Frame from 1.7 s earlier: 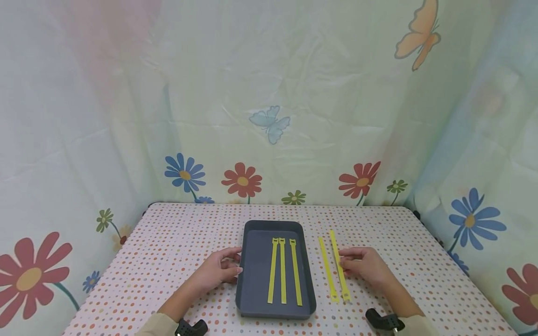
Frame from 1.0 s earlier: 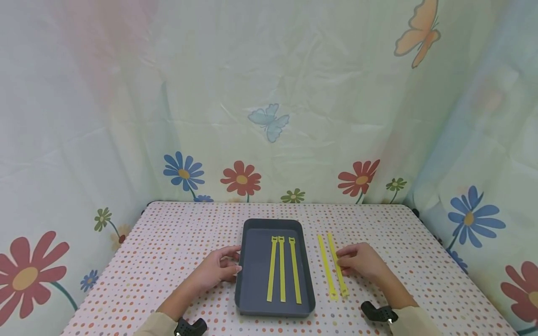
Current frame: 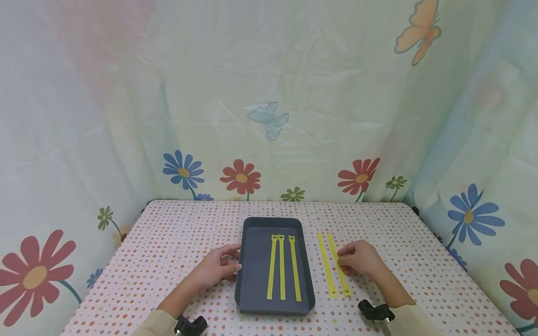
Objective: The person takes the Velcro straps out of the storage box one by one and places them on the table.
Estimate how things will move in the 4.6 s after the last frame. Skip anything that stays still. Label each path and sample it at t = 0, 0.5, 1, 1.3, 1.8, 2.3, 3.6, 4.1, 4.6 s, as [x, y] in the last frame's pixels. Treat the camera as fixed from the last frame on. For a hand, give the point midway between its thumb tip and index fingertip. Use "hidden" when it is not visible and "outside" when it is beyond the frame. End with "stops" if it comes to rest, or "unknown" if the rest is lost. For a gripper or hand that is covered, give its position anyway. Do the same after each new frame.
yellow Velcro strap: [339, 264] [339, 265] [339, 265] [339, 265] [331, 244] stops
right hand: [351, 259] [351, 259] [351, 260] [351, 258] [340, 249] [320, 241] [286, 249] [283, 254] [281, 259]

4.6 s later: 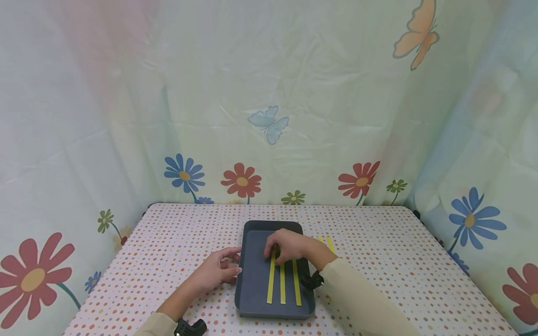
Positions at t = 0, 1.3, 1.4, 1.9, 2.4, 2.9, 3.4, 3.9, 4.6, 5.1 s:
yellow Velcro strap: [272, 270] [266, 270] [266, 270] [265, 268] [263, 266] [261, 266] [261, 264] [262, 263] [262, 263] [267, 263]

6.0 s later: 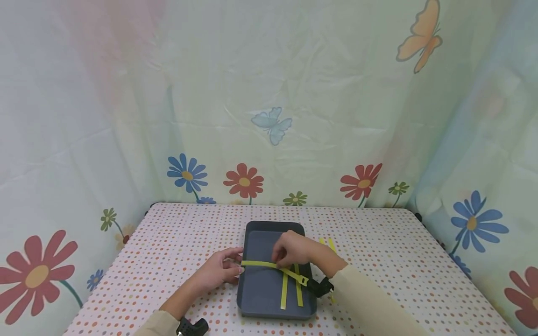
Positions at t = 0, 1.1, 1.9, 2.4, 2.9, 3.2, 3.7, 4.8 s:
yellow Velcro strap: [275, 266] [280, 265] [289, 264] [300, 262] [312, 262] [322, 265] [333, 264] [351, 264]
right hand: [287, 266] [290, 262] [299, 258] [311, 254] [324, 255] [333, 257] [344, 257] [361, 258]

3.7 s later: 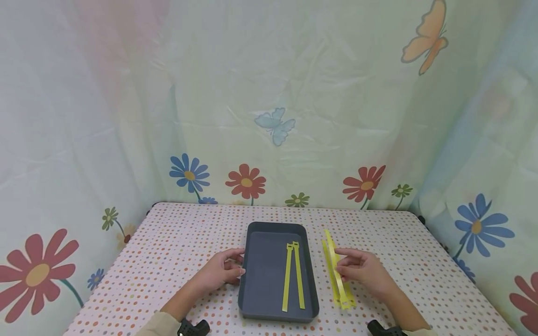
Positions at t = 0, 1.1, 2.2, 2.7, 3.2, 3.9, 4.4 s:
yellow Velcro strap: [335, 266] [354, 267] [354, 270] [354, 271] [354, 271] [346, 247] [346, 247]
right hand: [347, 260] [364, 260] [365, 266] [366, 266] [366, 266] [364, 260] [346, 254]

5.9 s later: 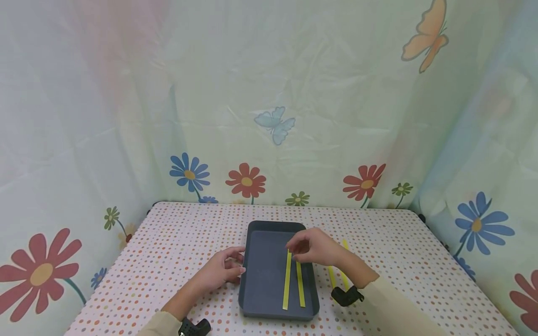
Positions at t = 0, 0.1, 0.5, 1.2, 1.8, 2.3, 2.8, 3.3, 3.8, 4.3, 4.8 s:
yellow Velcro strap: [288, 275] [288, 275] [288, 275] [288, 275] [288, 275] [287, 274] [285, 273] [281, 271] [280, 269] stops
right hand: [302, 255] [301, 258] [301, 265] [298, 269] [296, 270] [297, 271] [296, 270] [295, 269] [293, 268] stops

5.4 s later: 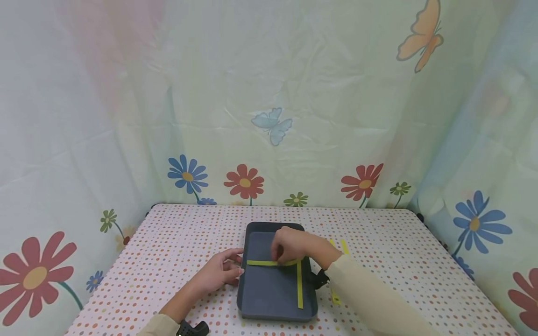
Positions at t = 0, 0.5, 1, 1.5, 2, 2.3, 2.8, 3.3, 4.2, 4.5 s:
yellow Velcro strap: [277, 264] [277, 257] [278, 255] [283, 258] [292, 259] [302, 258] [325, 261] [346, 262] [367, 269] [366, 270]
right hand: [288, 264] [287, 258] [286, 255] [291, 253] [302, 250] [313, 248] [335, 250] [357, 250] [377, 259] [376, 261]

